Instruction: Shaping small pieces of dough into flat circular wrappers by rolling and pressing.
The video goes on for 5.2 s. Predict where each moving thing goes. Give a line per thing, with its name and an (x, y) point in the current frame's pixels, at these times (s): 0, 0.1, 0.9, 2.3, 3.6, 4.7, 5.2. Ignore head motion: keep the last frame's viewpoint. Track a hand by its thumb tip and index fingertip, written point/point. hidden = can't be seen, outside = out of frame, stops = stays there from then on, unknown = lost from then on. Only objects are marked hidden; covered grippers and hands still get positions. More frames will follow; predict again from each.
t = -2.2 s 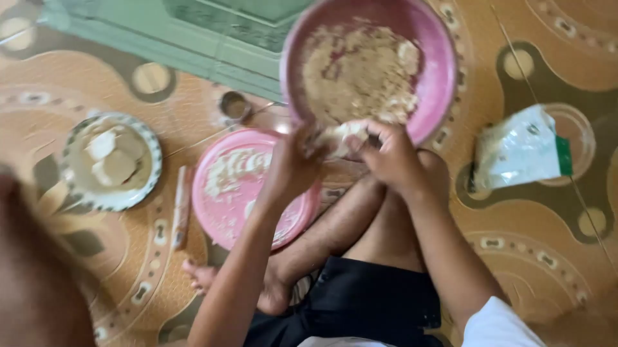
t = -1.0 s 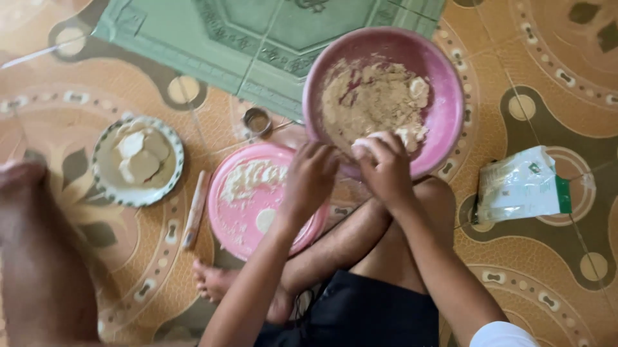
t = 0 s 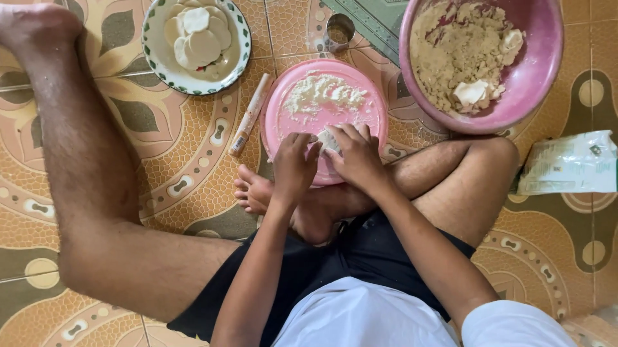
flat round dough wrapper: (328, 141) (327, 141) (311, 143) (208, 77) (261, 49) stops
palm-sized piece of white dough: (471, 93) (471, 93) (471, 93) (471, 93) (471, 93) (436, 97) (453, 80)
left hand: (321, 145)/(316, 141) (320, 146)/(315, 140) (311, 142)/(307, 136) (219, 84)/(216, 84) (343, 43)/(344, 36) (435, 95)/(432, 92) (468, 74)/(453, 56)
right hand: (328, 155)/(326, 130) (327, 151)/(327, 128) (326, 142)/(327, 132) (229, 79)/(232, 80) (348, 49)/(345, 49) (443, 99)/(460, 84) (462, 72)/(469, 75)

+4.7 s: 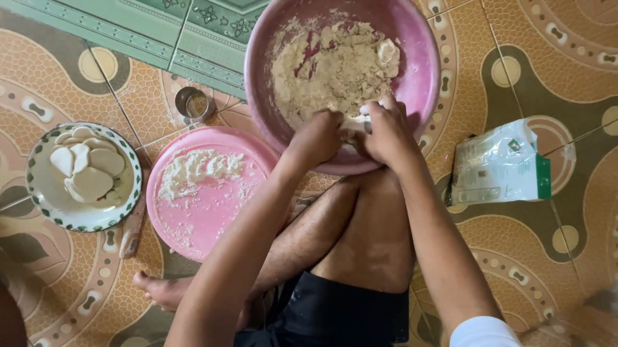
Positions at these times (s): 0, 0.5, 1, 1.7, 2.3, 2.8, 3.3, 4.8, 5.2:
palm-sized piece of white dough: (355, 124) (357, 114) (343, 114) (338, 110) (338, 103) (341, 103) (342, 105) (330, 105) (332, 109)
small lump of white dough: (387, 54) (387, 54) (387, 54) (387, 54) (390, 59) (394, 65) (394, 68) (382, 76) (382, 76)
left hand: (342, 136)/(340, 133) (353, 124)/(338, 102) (337, 124)/(331, 122) (336, 117)/(331, 115) (333, 112)/(329, 99) (335, 111)/(324, 96) (337, 111)/(334, 112) (327, 130)/(320, 120) (319, 125)/(321, 110)
right hand: (355, 134)/(367, 115) (349, 121)/(357, 121) (348, 115)/(347, 122) (352, 102)/(357, 93) (395, 67)/(399, 60) (398, 72)/(402, 58) (408, 68)/(402, 55) (334, 123)/(338, 118) (332, 122)/(335, 109)

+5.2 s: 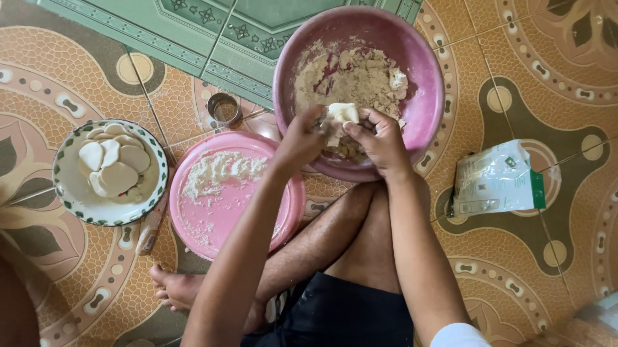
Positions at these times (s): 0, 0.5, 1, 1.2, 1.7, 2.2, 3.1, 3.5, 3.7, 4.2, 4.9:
palm-sized piece of white dough: (342, 116) (333, 124) (355, 124) (362, 126) (378, 128) (372, 126) (366, 109) (375, 120) (378, 122) (340, 97) (334, 106)
left hand: (335, 126)/(336, 114) (324, 112)/(326, 110) (367, 131)/(350, 94) (371, 126)/(356, 79) (347, 140)/(339, 110) (337, 127)/(332, 119) (327, 116)/(329, 116) (322, 116)/(322, 112) (321, 118)/(322, 114) (305, 121)/(307, 114) (310, 120)/(309, 113)
right hand: (345, 124)/(348, 114) (337, 132)/(339, 121) (378, 99)/(355, 97) (392, 106)/(371, 122) (403, 89)/(396, 121) (382, 92)/(365, 95) (386, 88)/(372, 91) (410, 83)/(385, 110) (413, 85)/(388, 114) (335, 100)/(345, 87) (329, 117)/(329, 115)

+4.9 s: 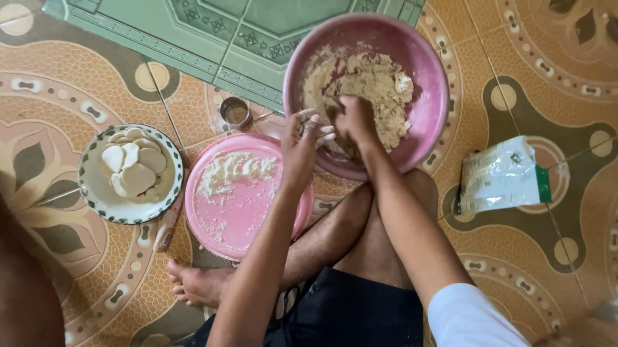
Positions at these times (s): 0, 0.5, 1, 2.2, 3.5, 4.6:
palm-sized piece of white dough: (339, 106) (334, 106) (340, 95) hidden (339, 93) (349, 104)
right hand: (334, 117)/(334, 115) (327, 116)/(331, 112) (339, 97)/(335, 89) (326, 113)/(332, 106) (331, 99)/(335, 92) (364, 95)/(360, 98)

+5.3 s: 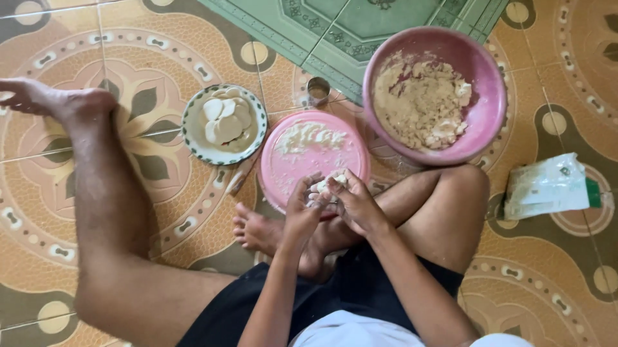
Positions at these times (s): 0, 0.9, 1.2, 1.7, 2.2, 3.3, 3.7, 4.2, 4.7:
palm-sized piece of white dough: (326, 188) (318, 198) (327, 192) (331, 188) (326, 172) (317, 176) (321, 179) (330, 190) (331, 176)
left hand: (333, 194)/(322, 175) (311, 191)/(305, 175) (302, 190)/(299, 175) (277, 187)/(293, 177) (282, 187)/(293, 175) (277, 188)/(286, 180) stops
right hand: (328, 176)/(329, 178) (318, 173)/(322, 199) (331, 167)/(320, 174) (333, 158)/(327, 172) (338, 151)/(329, 155) (324, 158)/(317, 162) (322, 163)/(317, 157) (350, 150)/(334, 181) (334, 157)/(321, 160)

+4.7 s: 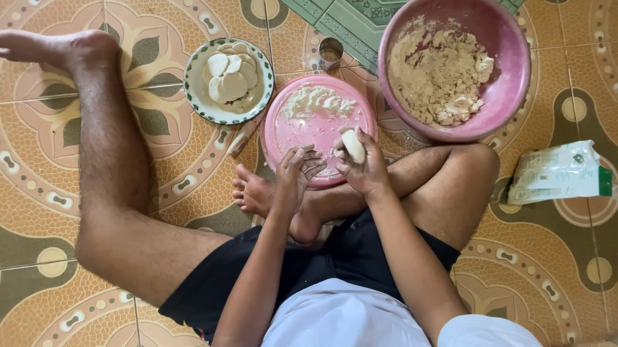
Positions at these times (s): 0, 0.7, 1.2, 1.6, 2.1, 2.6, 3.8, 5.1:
palm-sized piece of white dough: (353, 147) (348, 154) (327, 151) (318, 156) (316, 155) (317, 156) (348, 156) (340, 125)
left hand: (299, 152)/(309, 146) (308, 153)/(315, 147) (331, 164)/(326, 154) (326, 167)/(324, 161) (318, 156)/(319, 159) (314, 154)/(316, 156) (343, 136)/(338, 136) (342, 130)/(337, 130)
right hand: (360, 127)/(346, 129) (380, 118)/(349, 137) (332, 139)/(326, 133) (318, 157)/(322, 157) (319, 158)/(321, 158) (331, 148)/(329, 157) (373, 118)/(358, 149) (338, 120)/(339, 117)

